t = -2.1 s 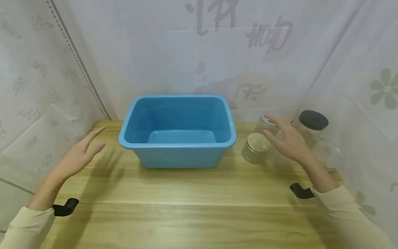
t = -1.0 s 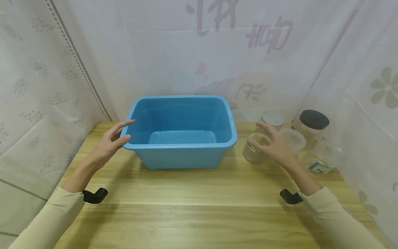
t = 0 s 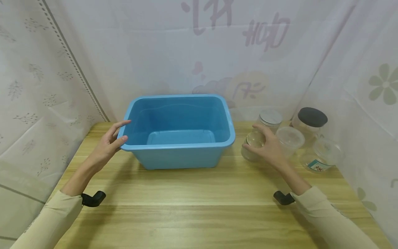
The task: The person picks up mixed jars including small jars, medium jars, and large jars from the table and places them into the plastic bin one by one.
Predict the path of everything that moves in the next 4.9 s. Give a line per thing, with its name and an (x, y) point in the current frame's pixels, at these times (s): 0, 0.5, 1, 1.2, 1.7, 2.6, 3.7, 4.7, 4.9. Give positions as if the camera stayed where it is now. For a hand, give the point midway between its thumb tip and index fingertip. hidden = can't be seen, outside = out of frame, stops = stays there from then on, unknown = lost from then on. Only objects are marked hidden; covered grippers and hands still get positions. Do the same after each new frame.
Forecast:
small glass jar with gold lid: (253, 146) (253, 146) (252, 146) (251, 145) (251, 145) (254, 143) (257, 133) (262, 119) (261, 118)
right hand: (256, 136) (257, 137) (257, 138) (257, 138) (258, 139) (260, 137) (264, 126) (266, 116) (265, 116)

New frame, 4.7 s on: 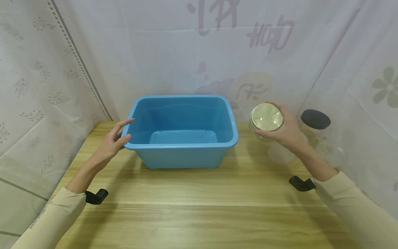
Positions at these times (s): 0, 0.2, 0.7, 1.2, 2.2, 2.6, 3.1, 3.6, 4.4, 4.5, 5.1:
small glass jar with gold lid: (265, 120) (265, 119) (265, 116) (261, 113) (246, 111) (236, 114) (227, 117) (220, 122) (180, 139) stops
right hand: (269, 117) (268, 117) (266, 115) (261, 114) (245, 112) (236, 118) (226, 123) (222, 129) (234, 113) (237, 112) (252, 115)

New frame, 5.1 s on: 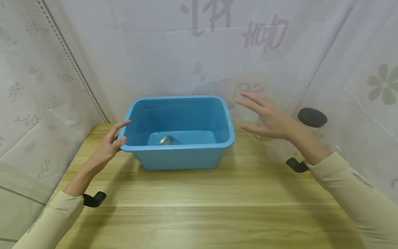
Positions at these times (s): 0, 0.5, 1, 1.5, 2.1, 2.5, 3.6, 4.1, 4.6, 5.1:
right hand: (248, 114) (258, 117) (266, 119) (277, 114) (289, 112) (296, 114) (298, 123) (298, 126) (296, 130) (297, 131)

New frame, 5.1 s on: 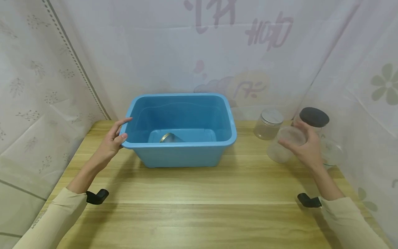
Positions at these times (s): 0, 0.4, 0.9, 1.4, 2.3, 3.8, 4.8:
frosted plastic jar with translucent lid: (287, 145) (287, 144) (286, 144) (285, 143) (285, 142) (284, 135) (281, 128)
right hand: (298, 130) (298, 133) (297, 135) (297, 135) (296, 134) (294, 126) (290, 120)

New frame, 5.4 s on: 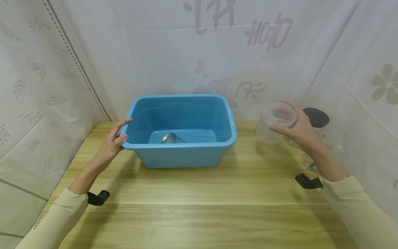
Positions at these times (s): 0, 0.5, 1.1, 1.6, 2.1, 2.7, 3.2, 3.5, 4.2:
frosted plastic jar with translucent lid: (277, 122) (274, 117) (268, 109) (261, 104) (252, 101) (243, 102) (233, 105) (226, 109) (217, 115)
right hand: (284, 113) (280, 109) (272, 106) (264, 104) (257, 102) (246, 104) (236, 108) (229, 113) (220, 123)

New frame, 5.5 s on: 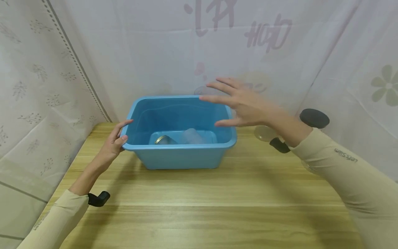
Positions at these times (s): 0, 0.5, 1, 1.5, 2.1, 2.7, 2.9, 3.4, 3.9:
right hand: (216, 113) (236, 106) (253, 106) (269, 102) (289, 103) (308, 104) (313, 104) (325, 106) (335, 113)

